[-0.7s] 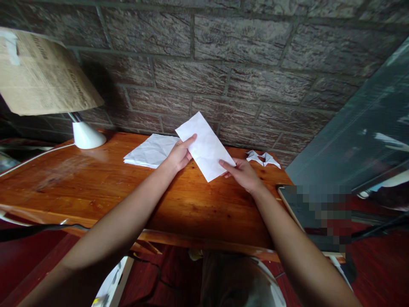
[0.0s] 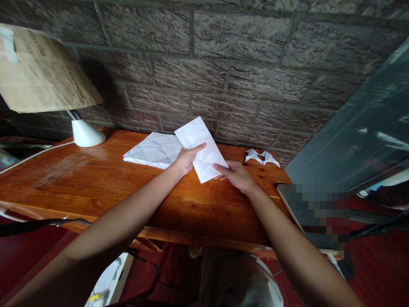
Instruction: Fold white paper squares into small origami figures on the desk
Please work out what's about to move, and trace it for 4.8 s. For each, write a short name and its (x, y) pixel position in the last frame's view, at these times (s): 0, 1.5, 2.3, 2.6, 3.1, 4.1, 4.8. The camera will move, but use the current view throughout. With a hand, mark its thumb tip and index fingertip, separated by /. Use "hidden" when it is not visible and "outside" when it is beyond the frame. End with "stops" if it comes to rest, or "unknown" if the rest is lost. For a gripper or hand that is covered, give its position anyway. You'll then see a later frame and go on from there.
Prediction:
creased white paper sheet: (201, 149) (206, 140) (211, 134) (211, 130) (210, 159) (211, 175) (222, 158)
left hand: (207, 143)/(203, 140) (211, 147)/(208, 143) (215, 157)/(215, 147) (215, 157)/(214, 147) (215, 158)/(217, 152) (215, 149)/(213, 146) (221, 158)/(219, 156)
right hand: (211, 164)/(212, 169) (214, 166)/(215, 166) (218, 158)/(219, 159) (218, 159)/(219, 159) (228, 156)/(228, 152) (224, 157)/(226, 155) (230, 150)/(229, 152)

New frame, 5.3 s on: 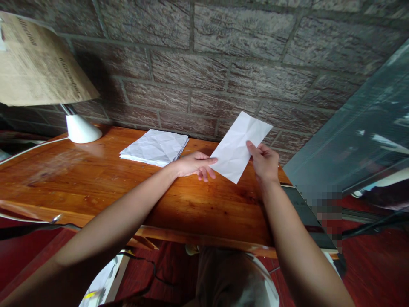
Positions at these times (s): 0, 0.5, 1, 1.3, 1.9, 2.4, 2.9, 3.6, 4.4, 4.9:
creased white paper sheet: (240, 147) (263, 138) (224, 158) (211, 183) (212, 183) (211, 191) stops
left hand: (222, 160)/(215, 171) (221, 156)/(220, 148) (212, 139)/(214, 141) (222, 155)/(220, 156) (223, 154)/(223, 152) (223, 156)/(223, 146) (223, 152)/(221, 144) (221, 150)/(219, 147) stops
right hand: (248, 140)/(251, 152) (249, 143)/(248, 141) (237, 143)/(243, 133) (233, 147)/(233, 143) (228, 152)/(228, 152) (226, 153)/(226, 153) stops

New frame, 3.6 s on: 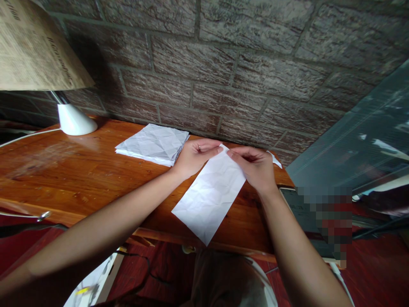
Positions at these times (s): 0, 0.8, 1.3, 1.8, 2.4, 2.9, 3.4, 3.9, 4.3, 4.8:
creased white paper sheet: (210, 194) (212, 195) (212, 195) (211, 195) (210, 193) (210, 180) (208, 181) (207, 177) (205, 171) (204, 168)
left hand: (225, 149)/(222, 145) (225, 150)/(221, 145) (226, 151)/(221, 146) (225, 149)/(221, 145) (224, 147)/(224, 146) (215, 136)/(213, 136) (213, 138)/(213, 137) (209, 132)/(209, 133) (205, 127)/(204, 128) (201, 124)/(201, 126)
right hand: (227, 153)/(228, 151) (227, 153)/(229, 151) (227, 153)/(229, 150) (228, 153)/(231, 145) (227, 155)/(231, 145) (230, 150)/(228, 148) (223, 154)/(222, 151) (221, 157)/(217, 156) (219, 160)/(216, 159) (215, 166)/(211, 163)

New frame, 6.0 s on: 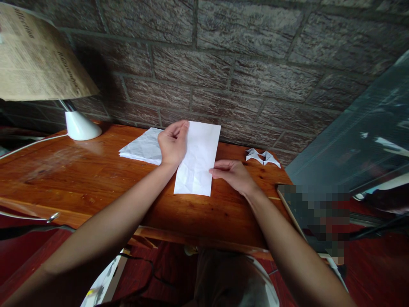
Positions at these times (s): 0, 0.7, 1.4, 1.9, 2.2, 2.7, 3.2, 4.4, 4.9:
creased white paper sheet: (198, 159) (196, 155) (193, 149) (194, 145) (202, 156) (205, 167) (216, 175) (216, 175) (212, 168)
left hand: (189, 121)/(188, 123) (183, 119)/(184, 121) (176, 114)/(177, 118) (174, 113)/(174, 116) (193, 125)/(193, 125) (198, 126)/(196, 127) (213, 137)/(210, 137) (212, 138)/(212, 147) (206, 132)/(209, 140)
right hand: (208, 172)/(209, 169) (206, 170)/(203, 167) (203, 176)/(202, 173) (203, 175)/(205, 174) (210, 161)/(207, 161) (214, 157)/(212, 158) (228, 149)/(225, 150) (231, 146)/(226, 153) (212, 162)/(211, 157)

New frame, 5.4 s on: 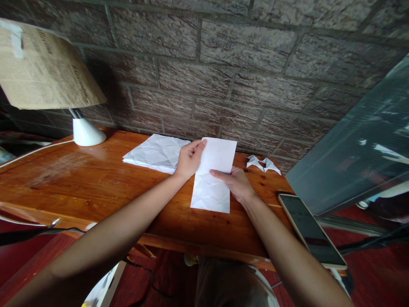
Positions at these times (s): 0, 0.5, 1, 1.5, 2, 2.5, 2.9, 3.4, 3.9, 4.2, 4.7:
creased white paper sheet: (214, 174) (215, 174) (227, 163) (235, 159) (225, 148) (226, 147) (226, 147) (219, 148) (221, 147) (218, 149) (214, 143)
left hand: (208, 140)/(210, 147) (210, 140)/(211, 147) (219, 152)/(218, 154) (223, 162)/(220, 164) (218, 152)/(217, 153) (218, 153)/(216, 151) (217, 153)/(216, 151) (215, 150)/(213, 147) (214, 150)/(211, 147) (214, 150)/(211, 146) (210, 146)/(205, 143)
right hand: (210, 171)/(211, 167) (211, 172)/(211, 166) (222, 161)/(223, 157) (230, 157)/(232, 154) (221, 164)/(220, 160) (222, 164)/(222, 159) (222, 164)/(222, 159) (220, 166)/(219, 160) (220, 165)/(221, 159) (219, 167)/(219, 163) (222, 164)/(227, 160)

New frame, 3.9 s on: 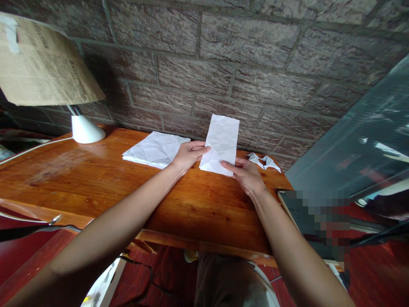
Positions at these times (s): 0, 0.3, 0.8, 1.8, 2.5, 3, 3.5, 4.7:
creased white paper sheet: (220, 145) (217, 147) (214, 141) (207, 145) (214, 148) (220, 144) (234, 167) (216, 190)
left hand: (214, 147)/(211, 144) (213, 147)/(211, 144) (210, 143)/(205, 141) (204, 135)/(204, 136) (210, 142)/(212, 147) (217, 147)/(219, 153) (228, 168)/(216, 178) (221, 154)/(220, 152)
right hand: (220, 162)/(221, 157) (219, 164)/(219, 161) (222, 161)/(226, 158) (212, 167)/(212, 163) (208, 172)/(207, 167) (212, 169)/(211, 164) (248, 146)/(247, 145) (227, 160)/(227, 153)

